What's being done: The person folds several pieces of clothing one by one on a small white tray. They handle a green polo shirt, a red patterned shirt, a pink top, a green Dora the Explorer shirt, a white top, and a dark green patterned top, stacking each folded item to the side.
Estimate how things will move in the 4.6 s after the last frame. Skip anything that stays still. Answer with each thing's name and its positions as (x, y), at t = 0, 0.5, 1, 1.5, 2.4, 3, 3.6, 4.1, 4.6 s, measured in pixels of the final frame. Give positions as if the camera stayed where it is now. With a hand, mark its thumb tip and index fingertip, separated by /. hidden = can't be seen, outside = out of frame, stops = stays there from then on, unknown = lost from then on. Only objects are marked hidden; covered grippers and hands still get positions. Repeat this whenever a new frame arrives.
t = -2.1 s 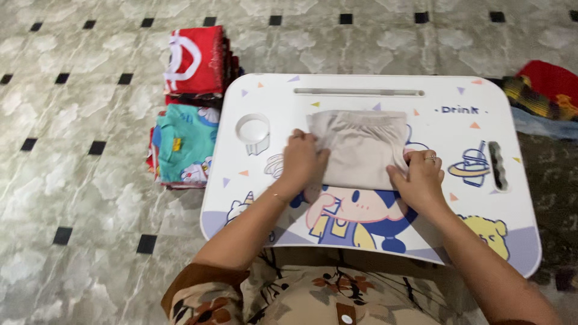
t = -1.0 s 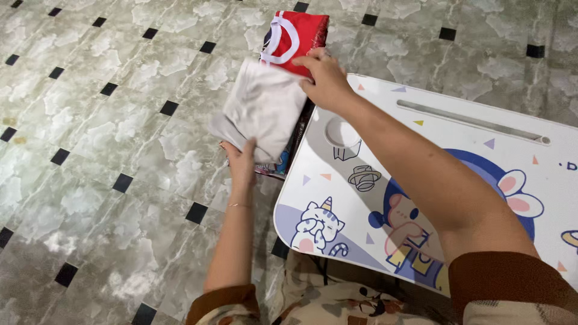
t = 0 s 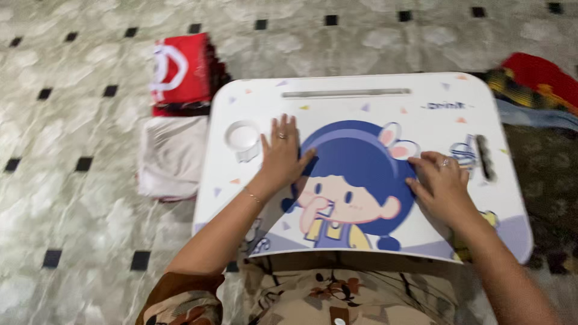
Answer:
dark green dinosaur-print shorts: (547, 176) (547, 176) (510, 164) (504, 168) (344, 157) (348, 164) (482, 60) (374, 157) (365, 157)
left hand: (314, 151)/(290, 119) (355, 162)/(342, 128) (348, 162)/(336, 128) (348, 161)/(335, 129) (261, 116)/(276, 118) (300, 119)/(290, 113) (332, 6)/outside (245, 138)/(252, 116) (318, 236)/(320, 209)
right hand: (408, 184)/(413, 163) (406, 195)/(411, 173) (470, 188)/(486, 171) (573, 158)/(574, 155) (421, 152)/(425, 133) (415, 144)/(411, 132) outside (351, 241)/(338, 224) (495, 191)/(477, 167)

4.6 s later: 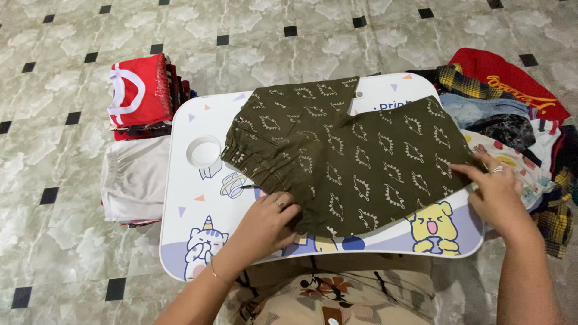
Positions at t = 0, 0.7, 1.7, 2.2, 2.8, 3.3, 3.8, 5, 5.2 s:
dark green dinosaur-print shorts: (339, 158) (320, 166) (300, 138) (323, 143) (327, 154) (329, 153) (382, 141) (352, 174) (352, 172)
left hand: (295, 237)/(297, 211) (218, 243)/(223, 225) (218, 187)/(205, 170) (227, 189)/(229, 171) (227, 178)/(223, 174) (243, 169)/(229, 156) (380, 135)/(369, 93) (321, 175)/(289, 159) (334, 171)/(300, 152)
right hand: (473, 191)/(455, 167) (448, 97)/(444, 90) (353, 51)/(350, 43) (435, 161)/(428, 152) (323, 187)/(325, 150) (312, 198)/(312, 158) (384, 158)/(418, 133) (385, 176)/(402, 152) (374, 182)/(391, 156)

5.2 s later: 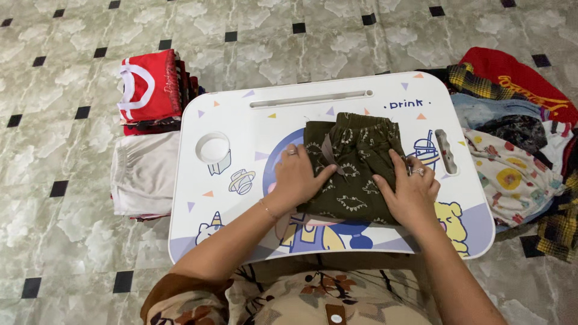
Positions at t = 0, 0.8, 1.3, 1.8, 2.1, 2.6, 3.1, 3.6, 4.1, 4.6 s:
dark green dinosaur-print shorts: (352, 169) (355, 170) (361, 174) (337, 181) (277, 181) (125, 161) (151, 157) (144, 162) (126, 165) (126, 165)
left hand: (334, 168)/(300, 149) (336, 199)/(338, 166) (319, 166)/(296, 156) (311, 181)/(311, 179) (253, 190)/(259, 176) (130, 192)/(120, 178) (161, 178)/(151, 174) (168, 170)/(116, 180) (337, 159)/(317, 123) (349, 156)/(335, 125)
right hand: (375, 179)/(392, 152) (374, 192)/(376, 159) (406, 213)/(428, 205) (381, 207)/(393, 191) (336, 178)/(335, 158) (183, 125)/(177, 106) (195, 123)/(187, 94) (291, 141)/(290, 119) (395, 165)/(394, 155) (494, 150)/(503, 142)

